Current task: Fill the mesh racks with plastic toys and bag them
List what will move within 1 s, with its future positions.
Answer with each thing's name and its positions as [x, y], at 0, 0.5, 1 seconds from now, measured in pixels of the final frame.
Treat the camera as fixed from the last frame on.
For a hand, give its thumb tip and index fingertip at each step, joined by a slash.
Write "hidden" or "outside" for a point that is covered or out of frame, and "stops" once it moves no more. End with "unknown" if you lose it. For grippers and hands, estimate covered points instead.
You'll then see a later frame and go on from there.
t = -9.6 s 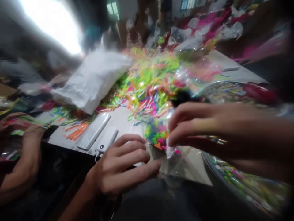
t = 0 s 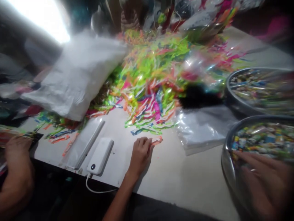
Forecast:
orange toy glasses: [155, 142] [147, 141] [151, 149]
left hand: [152, 146]/[154, 140] [147, 141]/[149, 141] [149, 145]/[147, 141]

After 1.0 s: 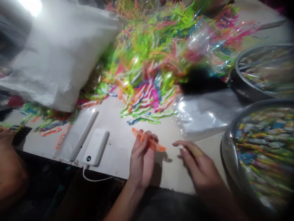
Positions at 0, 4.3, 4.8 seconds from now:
orange toy glasses: [149, 140] [138, 137] [138, 137]
green toy glasses: hidden [148, 134] [160, 156]
left hand: [147, 135]/[144, 132] [151, 131]/[148, 124] [179, 162]/[171, 150]

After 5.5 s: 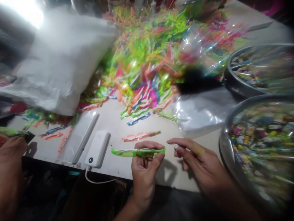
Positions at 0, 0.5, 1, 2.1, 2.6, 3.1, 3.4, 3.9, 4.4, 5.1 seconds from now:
green toy glasses: [139, 152] [144, 153] [143, 155] [142, 146] [133, 146] stops
blue toy glasses: [139, 119] [139, 119] [139, 119] [142, 118] [139, 122] [150, 139] [151, 147] [148, 152] [142, 147] [136, 143]
small wrapped candy stick: [176, 147] [172, 146] [171, 147] [161, 143] [163, 143] hidden hidden hidden hidden hidden
small wrapped candy stick: hidden hidden hidden hidden hidden hidden [188, 149] [185, 149] [171, 146] [164, 144]
left hand: [161, 153]/[152, 148] [166, 153]/[158, 152] [165, 154]/[158, 153] [140, 121]/[140, 122] [141, 123]/[139, 118] [162, 140]/[150, 134] [171, 152]/[156, 142] [171, 154]/[157, 151] [160, 147]/[150, 145] [154, 143]/[144, 138]
right hand: [176, 147]/[167, 143] [174, 146]/[164, 143] [173, 150]/[163, 146] [160, 149]/[156, 135] [238, 150]/[231, 138] unknown

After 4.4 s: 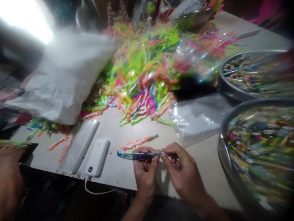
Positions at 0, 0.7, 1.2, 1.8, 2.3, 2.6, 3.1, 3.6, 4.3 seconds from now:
blue toy glasses: [139, 155] [133, 151] [137, 153] [132, 150] stops
green toy glasses: [163, 122] [163, 122] [163, 122] [153, 139] [146, 155] [147, 159] [146, 158] [146, 164] [146, 171]
small wrapped candy stick: [167, 154] [161, 151] [156, 151] hidden hidden hidden hidden hidden [156, 147]
small wrapped candy stick: hidden hidden hidden hidden hidden hidden [199, 160] [190, 159] [180, 159]
left hand: [156, 155]/[147, 153] [151, 151]/[142, 146] [151, 160]/[149, 146] [154, 155]/[153, 142] [164, 149]/[159, 147] [170, 153]/[162, 147] [169, 157]/[165, 155] [172, 161]/[164, 159] [174, 166]/[167, 167]
right hand: [164, 157]/[164, 157] [158, 152]/[156, 152] [158, 143]/[153, 137] [166, 146]/[156, 133] unknown

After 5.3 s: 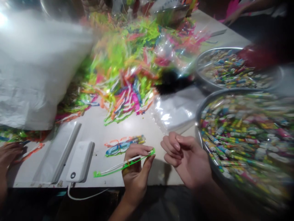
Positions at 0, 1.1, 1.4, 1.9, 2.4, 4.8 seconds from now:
green toy glasses: [125, 165] [121, 164] [120, 167] [118, 163] [117, 171] [110, 149]
small wrapped candy stick: hidden [168, 142] [168, 148] [161, 149] [159, 151] hidden
left hand: [151, 154]/[146, 156] [148, 154]/[144, 155] [148, 154]/[143, 156] [147, 155]/[139, 154] [151, 158]/[144, 160] [143, 147]/[150, 140]
right hand: [176, 137]/[180, 150] [164, 141]/[162, 144] [167, 138]/[162, 154] [160, 147]/[156, 158] [159, 156]/[149, 147] [182, 148]/[173, 139]

